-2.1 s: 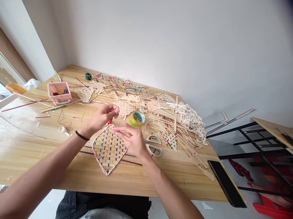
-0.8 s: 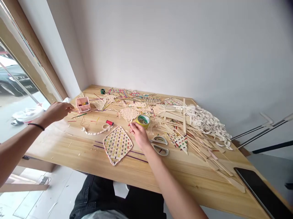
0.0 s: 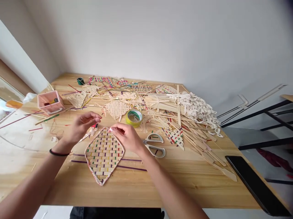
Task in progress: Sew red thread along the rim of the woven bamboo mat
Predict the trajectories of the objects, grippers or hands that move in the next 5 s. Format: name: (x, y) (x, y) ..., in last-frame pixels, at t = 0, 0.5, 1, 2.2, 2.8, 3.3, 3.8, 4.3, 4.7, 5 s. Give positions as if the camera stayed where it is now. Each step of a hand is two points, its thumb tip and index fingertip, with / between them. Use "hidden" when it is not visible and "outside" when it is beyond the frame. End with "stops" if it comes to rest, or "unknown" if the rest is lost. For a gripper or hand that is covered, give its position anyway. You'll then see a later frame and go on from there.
red sewing thread: (106, 123) (110, 128) (108, 132) (112, 140) (112, 135) stops
left hand: (100, 120)/(99, 122) (104, 127)/(105, 129) (106, 129)/(107, 132) (108, 138)/(112, 140) (110, 135)/(112, 138) (112, 136)/(113, 136) (112, 137)/(113, 139) stops
right hand: (109, 129)/(107, 134) (116, 127)/(112, 132) (110, 136)/(106, 140) (110, 140)/(112, 149) (113, 137)/(112, 144) (115, 135)/(113, 142) (115, 136)/(115, 144) stops

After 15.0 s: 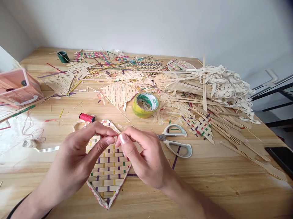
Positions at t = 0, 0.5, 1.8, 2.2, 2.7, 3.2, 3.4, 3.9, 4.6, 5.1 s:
left hand: (113, 141)/(117, 140) (114, 139)/(114, 133) (113, 141)/(114, 135) stops

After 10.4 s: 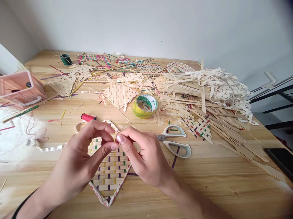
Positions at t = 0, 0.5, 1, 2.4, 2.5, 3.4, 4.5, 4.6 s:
red sewing thread: (116, 139) (117, 138) (115, 137) (108, 136) (113, 138) (113, 129) (105, 125) (106, 126)
left hand: (116, 143)/(116, 138) (114, 140)/(119, 141) (111, 140)/(114, 143) (99, 131)/(99, 135) (99, 133)/(99, 137) (97, 120)/(95, 127) (82, 113)/(79, 115) (83, 114)/(80, 114)
right hand: (119, 138)/(120, 151) (119, 137)/(121, 151) (117, 139)/(120, 153) (111, 141)/(110, 141) (114, 142)/(113, 142) (126, 146)/(123, 138) (132, 140)/(129, 139) (133, 140)/(130, 139)

